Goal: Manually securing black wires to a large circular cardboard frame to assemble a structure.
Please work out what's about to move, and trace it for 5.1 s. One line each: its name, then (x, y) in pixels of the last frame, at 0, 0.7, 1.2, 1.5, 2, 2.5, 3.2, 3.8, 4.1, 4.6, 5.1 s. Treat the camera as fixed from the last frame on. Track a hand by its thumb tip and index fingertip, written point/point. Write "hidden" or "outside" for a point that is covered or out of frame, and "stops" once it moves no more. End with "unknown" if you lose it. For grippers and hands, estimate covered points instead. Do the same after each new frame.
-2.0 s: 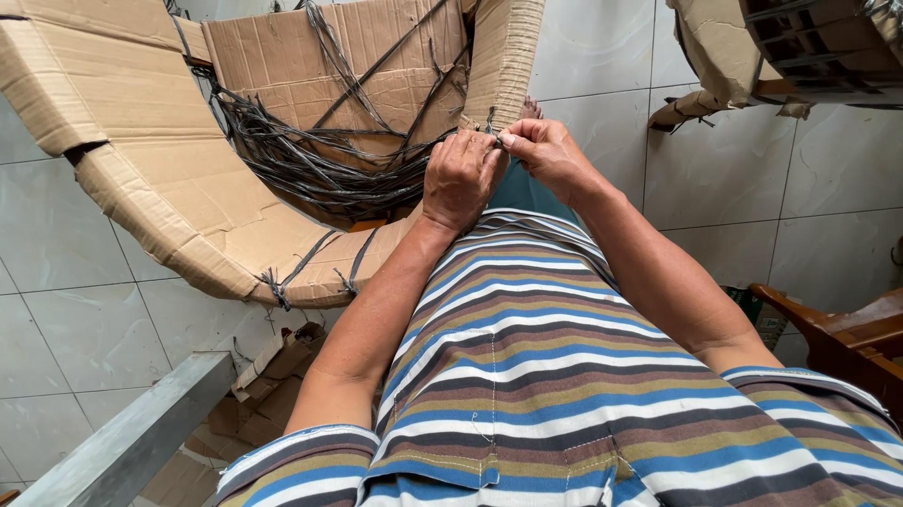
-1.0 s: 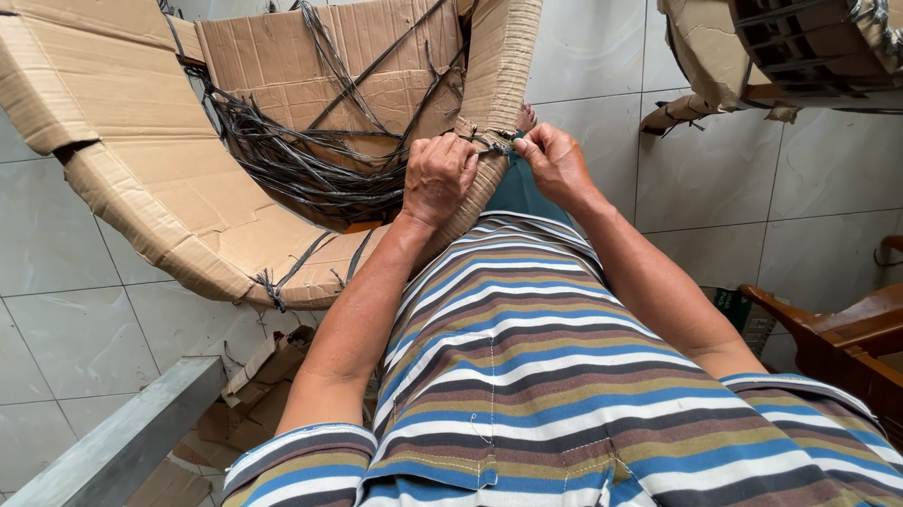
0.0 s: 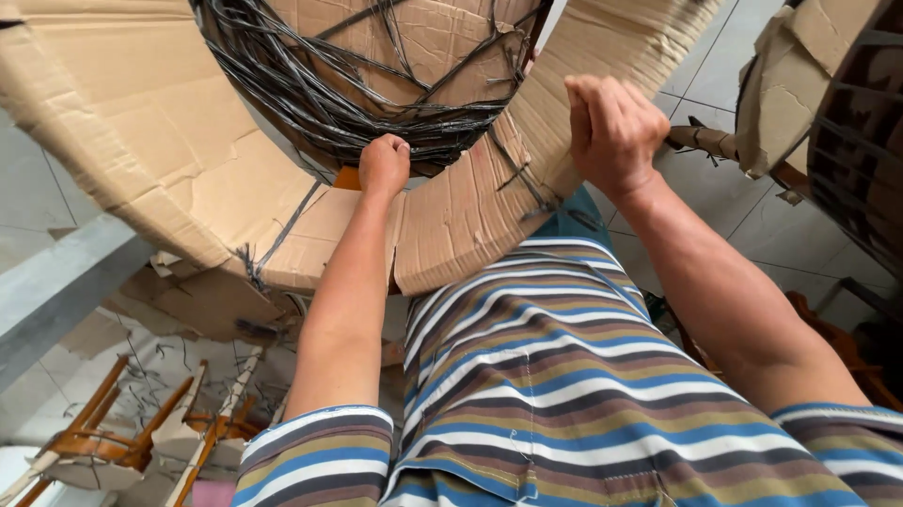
black plastic tie string: hidden (395, 62) (414, 34) (386, 55) (489, 215) (542, 192) (592, 193) (553, 238) (595, 228) (659, 237) (655, 205)
left hand: (403, 143)/(406, 151) (436, 94)/(441, 91) (432, 63)/(428, 65) (408, 74)/(402, 75) (488, 242)/(490, 229) (372, 176)/(388, 203) (333, 165)/(339, 183) (570, 218)/(537, 240) (546, 181)/(522, 210) (480, 98)/(481, 114) (503, 76)/(505, 87)
right hand: (576, 86)/(573, 96) (580, 90)/(568, 83) (575, 92)/(560, 87) (496, 135)/(490, 64) (551, 172)/(532, 193) (786, 163)/(733, 178) (834, 167)/(797, 157) (561, 240)/(549, 243) (625, 238)/(610, 234) (731, 175)/(723, 172) (590, 97)/(586, 97)

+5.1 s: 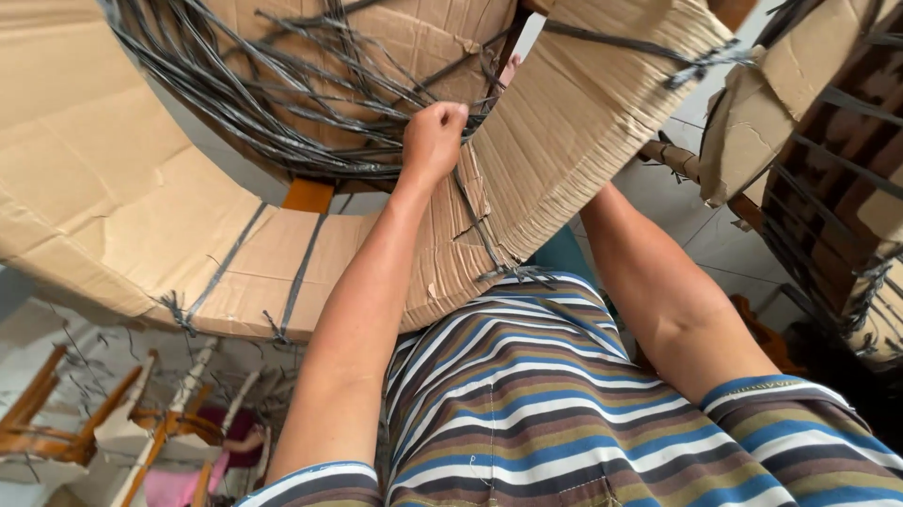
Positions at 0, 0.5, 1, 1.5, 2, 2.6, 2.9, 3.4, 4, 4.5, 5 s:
black plastic tie string: (615, 260) (612, 228) (608, 186) (600, 209) (590, 207) (576, 187) (573, 186) (557, 183) (583, 187) (616, 218) (616, 191)
left hand: (467, 111)/(469, 119) (500, 63)/(512, 76) (480, 123)/(493, 129) (592, 201)/(602, 196) (586, 201)/(564, 206) (577, 176)/(566, 183) (578, 163)/(564, 181) (575, 142)/(571, 138) (559, 174)/(548, 180) (619, 200)/(606, 203) (605, 198)/(601, 195)
right hand: (557, 138)/(554, 136) (568, 146)/(562, 155) (617, 182)/(604, 194) (601, 240)/(598, 246) (583, 240)/(601, 207) (609, 234)/(633, 208) (567, 202)/(595, 179) (559, 199)/(559, 201) (601, 194)/(602, 186) (649, 232)/(637, 233) (643, 207)/(630, 182)

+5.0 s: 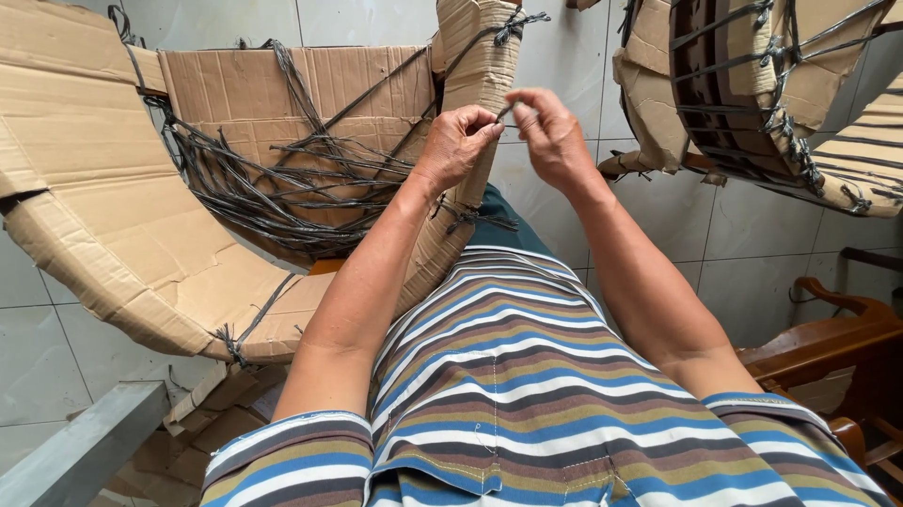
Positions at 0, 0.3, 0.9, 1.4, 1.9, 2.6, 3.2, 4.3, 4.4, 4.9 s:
cardboard-wrapped round chair frame: (264, 183) (264, 183) (264, 183) (264, 183) (264, 183) (264, 183) (264, 183) (332, 221) (327, 224) (286, 230)
black plastic tie string: (502, 114) (492, 124) (489, 109) (487, 124) (489, 127) (484, 125) (494, 135) (510, 121) stops
left hand: (502, 127)/(502, 129) (495, 114)/(486, 124) (481, 130)/(474, 96) (478, 129)/(473, 98) (481, 129)/(483, 122) (481, 137)/(478, 138) (446, 161)/(442, 156) (169, 301)/(150, 321) (165, 298)/(148, 321) (156, 297)/(129, 315)
right hand: (516, 107)/(505, 101) (497, 124)/(493, 126) (495, 120)/(499, 120) (491, 125)/(483, 119) (495, 128)/(490, 131) (489, 130)/(491, 131) (532, 132)/(527, 136) (349, 199)/(348, 198) (342, 204)/(345, 206) (339, 197)/(332, 193)

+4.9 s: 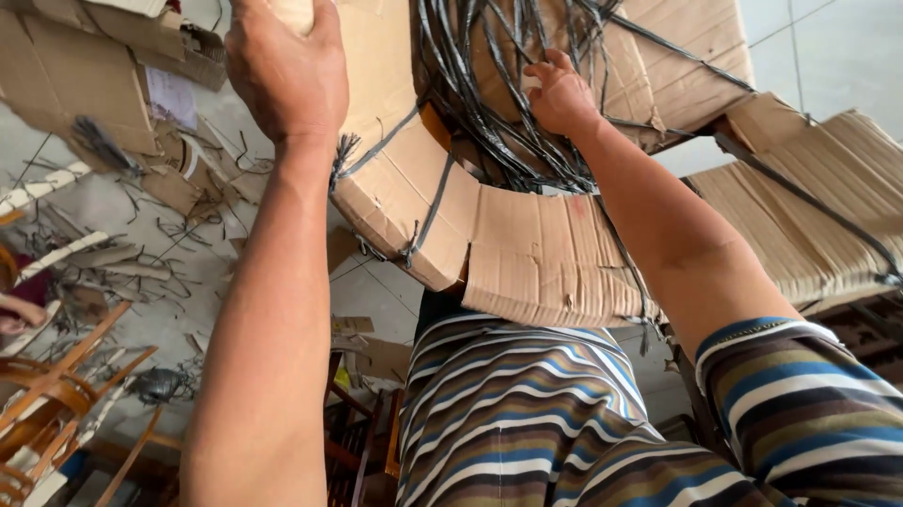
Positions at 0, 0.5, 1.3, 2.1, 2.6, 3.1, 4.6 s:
cardboard-wrapped round chair frame: (529, 127) (551, 126) (523, 92) (560, 198) (560, 198) (560, 198) outside
black plastic tie string: hidden (608, 32) (717, 405) (547, 349) (540, 321) (553, 408) (527, 230)
left hand: outside outside outside (587, 262)/(596, 261) (536, 195)/(552, 219) (554, 297)/(545, 294) (513, 174)/(517, 162)
right hand: (534, 89)/(528, 69) (566, 91)/(565, 66) (875, 444)/outside (551, 389)/(550, 365) (563, 388)/(544, 384) (577, 421)/(596, 405) (523, 244)/(520, 238)

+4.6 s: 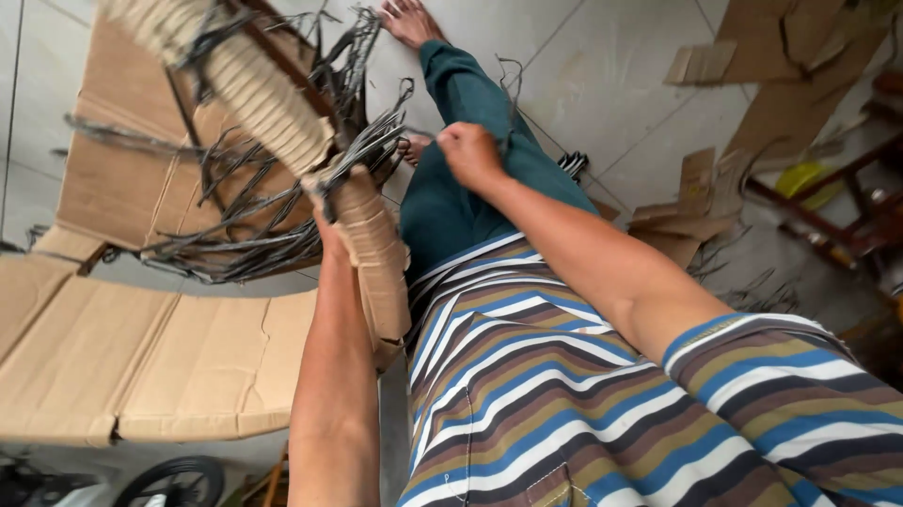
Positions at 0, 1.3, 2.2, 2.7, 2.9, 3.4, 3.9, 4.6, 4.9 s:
cardboard-wrapped round chair frame: (198, 239) (200, 279) stops
black plastic tie string: (423, 134) (412, 208) (362, 295) (340, 314) (330, 306) (322, 291) (371, 281) (335, 266) (345, 257)
left hand: (357, 190)/(346, 188) (253, 258)/(269, 252) (372, 283)/(382, 279) (354, 292)/(369, 288) (342, 297)/(362, 287) (332, 283)/(353, 276) (346, 275)/(352, 262) (333, 262)/(347, 269) (315, 235)/(335, 240)
right hand: (441, 136)/(437, 138) (435, 195)/(440, 200) (351, 317)/(371, 308) (309, 344)/(314, 321) (310, 325)/(306, 306) (325, 297)/(332, 286) (415, 281)/(418, 272) (362, 272)/(330, 262) (356, 273)/(352, 266)

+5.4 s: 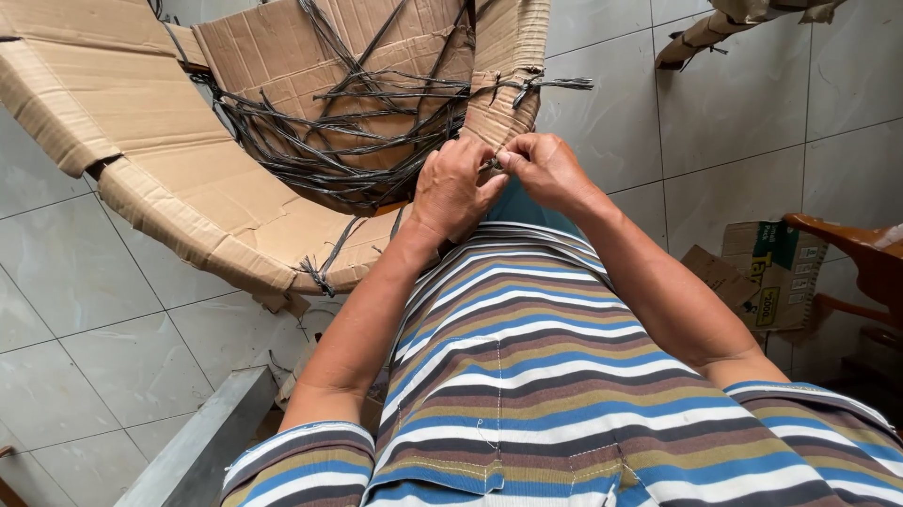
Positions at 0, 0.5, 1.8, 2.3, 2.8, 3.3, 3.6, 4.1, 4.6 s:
black plastic tie string: (492, 163) (487, 155) (529, 171) (504, 153) (487, 133) (477, 134) (481, 132) (488, 131) (491, 152)
left hand: (505, 178)/(490, 159) (478, 170)/(484, 177) (491, 142)/(495, 165) (506, 161)/(509, 157) (501, 161)/(498, 160) (498, 144)/(494, 149) (489, 142)/(482, 132) (491, 161)/(477, 125) (493, 160)/(490, 135)
right hand: (500, 158)/(500, 165) (502, 151)/(501, 158) (575, 179)/(573, 189) (509, 139)/(507, 147) (499, 143)/(493, 145) (494, 155)/(494, 152) (497, 153)/(499, 154) (500, 146)/(497, 140) (497, 156)/(494, 151)

